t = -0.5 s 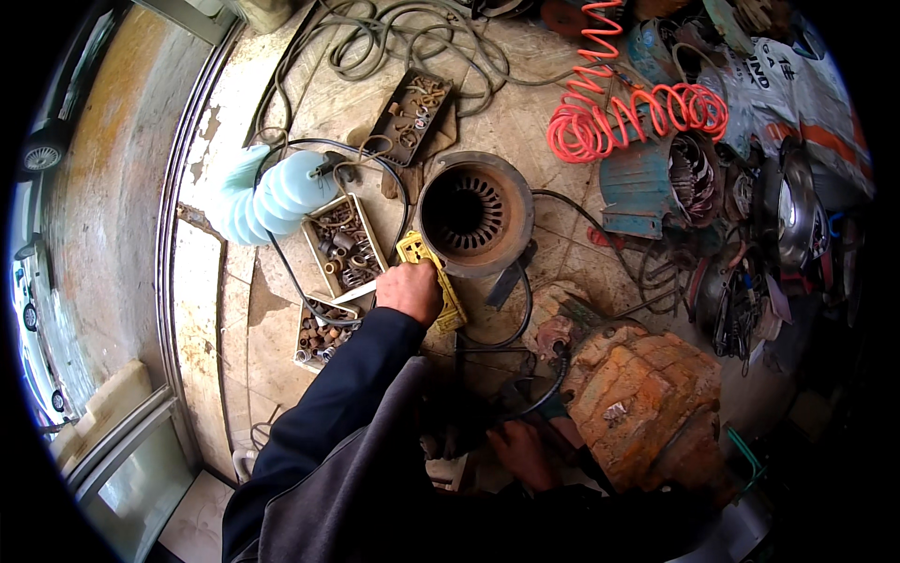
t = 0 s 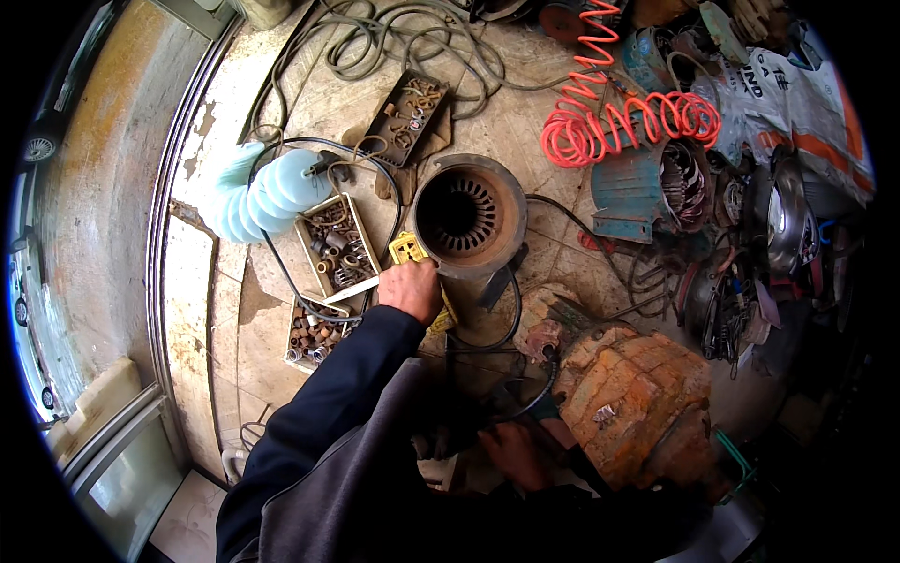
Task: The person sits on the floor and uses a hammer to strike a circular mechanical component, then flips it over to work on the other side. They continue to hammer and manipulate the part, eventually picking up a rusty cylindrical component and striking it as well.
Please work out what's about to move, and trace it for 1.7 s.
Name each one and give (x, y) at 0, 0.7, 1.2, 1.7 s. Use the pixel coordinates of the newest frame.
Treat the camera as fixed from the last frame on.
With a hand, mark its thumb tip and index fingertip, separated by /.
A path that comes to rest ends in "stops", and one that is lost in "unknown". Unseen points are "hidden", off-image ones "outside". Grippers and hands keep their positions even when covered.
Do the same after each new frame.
black power cord with plug: (263, 232) (277, 251) (260, 160) (143, 523)
hammer with wooden handle: hidden (514, 412) (518, 425) (532, 491)
left hand: (429, 280)/(423, 282) (284, 379)/(277, 380) (227, 382)/(215, 362) (381, 557)/outside
right hand: (480, 433)/(491, 435) (479, 431)/(491, 426) (496, 442)/(507, 436) (581, 497)/(592, 483)

